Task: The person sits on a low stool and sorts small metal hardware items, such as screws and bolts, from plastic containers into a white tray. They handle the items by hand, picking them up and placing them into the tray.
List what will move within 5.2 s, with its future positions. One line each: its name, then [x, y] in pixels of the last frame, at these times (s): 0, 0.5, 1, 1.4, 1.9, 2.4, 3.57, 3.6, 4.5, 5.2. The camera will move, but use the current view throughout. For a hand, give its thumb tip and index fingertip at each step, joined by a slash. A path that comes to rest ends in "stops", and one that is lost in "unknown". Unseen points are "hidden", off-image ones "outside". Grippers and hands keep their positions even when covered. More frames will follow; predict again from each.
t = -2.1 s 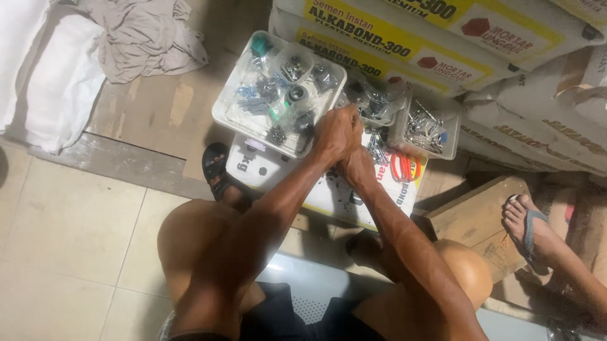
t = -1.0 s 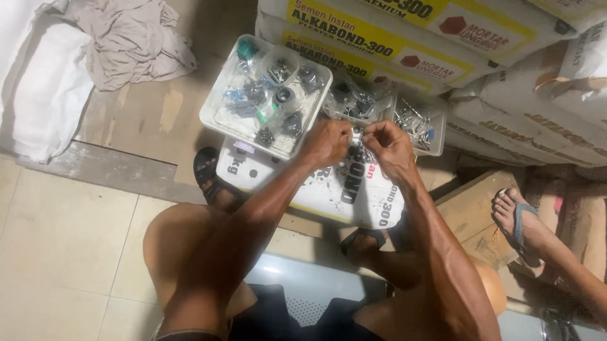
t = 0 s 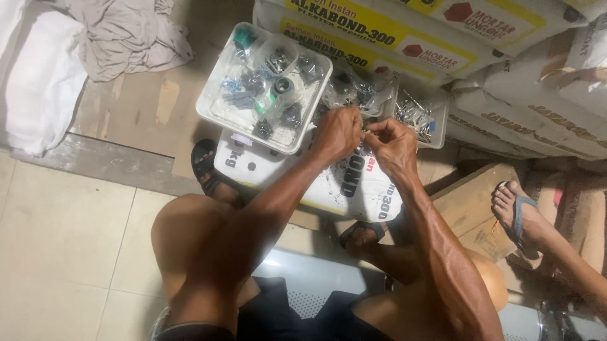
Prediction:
bunch of small metal pins: [364, 129] [346, 113] [346, 100] [341, 107] [348, 120] [360, 124] [358, 128] [357, 126] [340, 99] [352, 108]
left hand: [357, 123]/[355, 129] [343, 123]/[341, 118] [340, 102]/[345, 99] [344, 114]/[345, 112] [341, 125]/[343, 126] [348, 127]/[347, 133] [349, 127]/[350, 122] [349, 127]/[348, 122] [337, 99]/[339, 101] [346, 116]/[353, 108]
right hand: [364, 136]/[367, 128] [369, 156]/[370, 149] [348, 132]/[345, 131] [334, 140]/[340, 132] [347, 135]/[351, 128] [374, 135]/[373, 126] [357, 137]/[357, 133] [357, 137]/[357, 132] [342, 136]/[341, 125] [363, 116]/[364, 108]

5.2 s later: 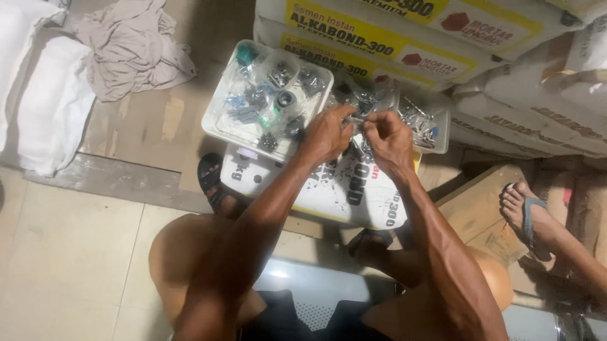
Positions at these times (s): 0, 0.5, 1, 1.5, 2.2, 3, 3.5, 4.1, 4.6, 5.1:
bunch of small metal pins: [355, 119] [365, 138] [372, 125] [363, 134] [348, 123] [338, 122] [345, 132] [357, 135] [346, 134] [345, 134]
left hand: [348, 127]/[355, 118] [357, 139]/[355, 146] [366, 130]/[368, 119] [366, 133]/[365, 132] [347, 125]/[347, 127] [337, 125]/[334, 130] [344, 131]/[339, 135] [357, 125]/[355, 130] [343, 139]/[341, 129] [342, 138]/[342, 133]
right hand: [365, 126]/[367, 119] [370, 139]/[370, 136] [383, 135]/[386, 130] [372, 145]/[375, 139] [379, 161]/[375, 160] [348, 143]/[347, 143] [353, 151]/[354, 149] [365, 134]/[363, 132] [357, 154]/[357, 143] [349, 159]/[353, 157]

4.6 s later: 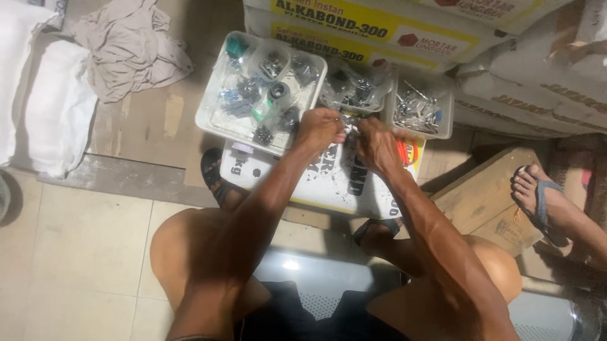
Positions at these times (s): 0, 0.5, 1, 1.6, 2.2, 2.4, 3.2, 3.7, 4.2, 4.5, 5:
bunch of small metal pins: [345, 122] [343, 122] [349, 123] [355, 123] [352, 123] [351, 123] [350, 125] [344, 120] [334, 101] [341, 111] [348, 112]
left hand: [341, 127]/[340, 117] [340, 126]/[341, 121] [340, 118]/[346, 114] [345, 118]/[348, 114] [343, 121]/[345, 120] [344, 122]/[348, 119] [344, 127]/[355, 125] [345, 131]/[345, 133] [334, 100]/[341, 101] [340, 114]/[346, 110] [343, 113]/[348, 114]
right hand: [358, 142]/[357, 131] [351, 147]/[355, 146] [359, 142]/[358, 133] [365, 134]/[361, 125] [363, 133]/[358, 127] [361, 132]/[357, 126] [352, 135]/[354, 119] [349, 143]/[355, 143] [348, 139]/[347, 138] [349, 124]/[349, 126] [367, 134]/[368, 131]

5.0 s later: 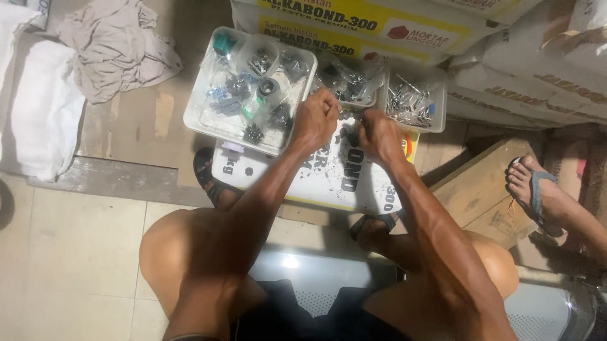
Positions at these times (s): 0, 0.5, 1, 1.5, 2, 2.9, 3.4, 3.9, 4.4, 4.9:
bunch of small metal pins: [338, 109] [329, 103] [330, 107] [335, 113] [342, 118] [329, 109] [340, 132] [348, 134] [338, 125] [338, 127]
left hand: [332, 109]/[338, 111] [330, 106]/[332, 106] [327, 109]/[332, 109] [330, 109]/[333, 107] [339, 121]/[346, 121] [327, 113]/[329, 114] [338, 141]/[339, 143] [342, 142]/[343, 145] [334, 125]/[334, 119] [332, 129]/[336, 124]
right hand: [358, 130]/[359, 127] [355, 140]/[352, 141] [355, 130]/[353, 126] [346, 135]/[340, 117] [348, 125]/[344, 112] [352, 141]/[347, 130] [355, 139]/[357, 134] [366, 151]/[363, 152] [359, 139]/[350, 128] [352, 139]/[343, 131]

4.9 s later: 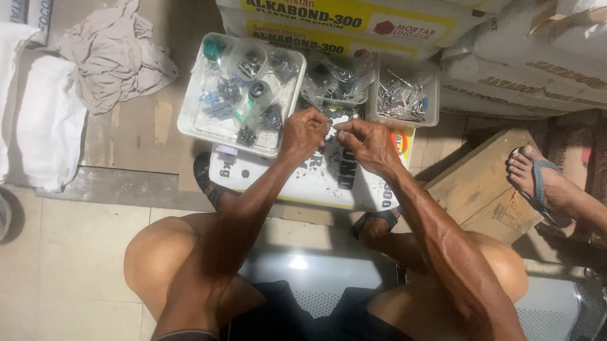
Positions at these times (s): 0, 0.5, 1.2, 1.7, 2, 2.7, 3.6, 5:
left hand: [323, 126]/[327, 121] [324, 129]/[330, 124] [328, 121]/[331, 108] [326, 124]/[331, 111] [325, 123]/[331, 110] [338, 131]/[342, 124] [335, 133]/[339, 128] [321, 120]/[324, 118]
right hand: [343, 135]/[333, 127] [336, 131]/[338, 126] [345, 133]/[354, 129] [343, 140]/[356, 132] [352, 124]/[355, 123] [364, 141]/[361, 139] [342, 138]/[344, 139] [343, 144]/[335, 126]

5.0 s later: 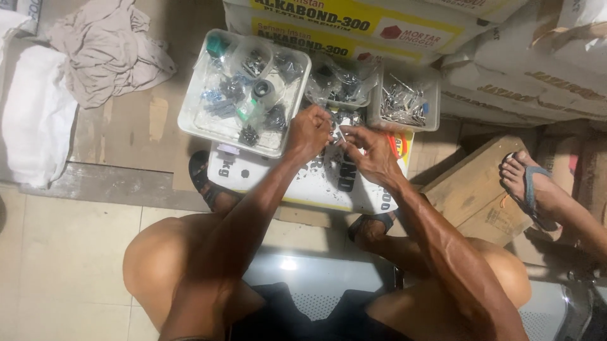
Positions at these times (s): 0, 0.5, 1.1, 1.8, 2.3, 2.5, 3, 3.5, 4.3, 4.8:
bunch of small metal pins: [334, 132] [334, 135] [332, 125] [320, 117] [326, 123] [330, 129] [347, 125] [337, 122] [334, 123] [344, 128]
left hand: [325, 122]/[328, 120] [325, 122]/[330, 120] [325, 126]/[330, 127] [320, 124]/[321, 127] [328, 129]/[328, 133] [330, 135]/[330, 138] [344, 128]/[346, 129] [334, 126]/[338, 123] [328, 122]/[329, 119] [340, 128]/[346, 126]
right hand: [347, 147]/[340, 128] [344, 144]/[334, 130] [335, 132]/[339, 130] [336, 140]/[331, 130] [350, 137]/[347, 137] [356, 137]/[354, 133] [349, 132]/[350, 124] [359, 146]/[357, 144] [345, 144]/[341, 141] [352, 128]/[350, 121]

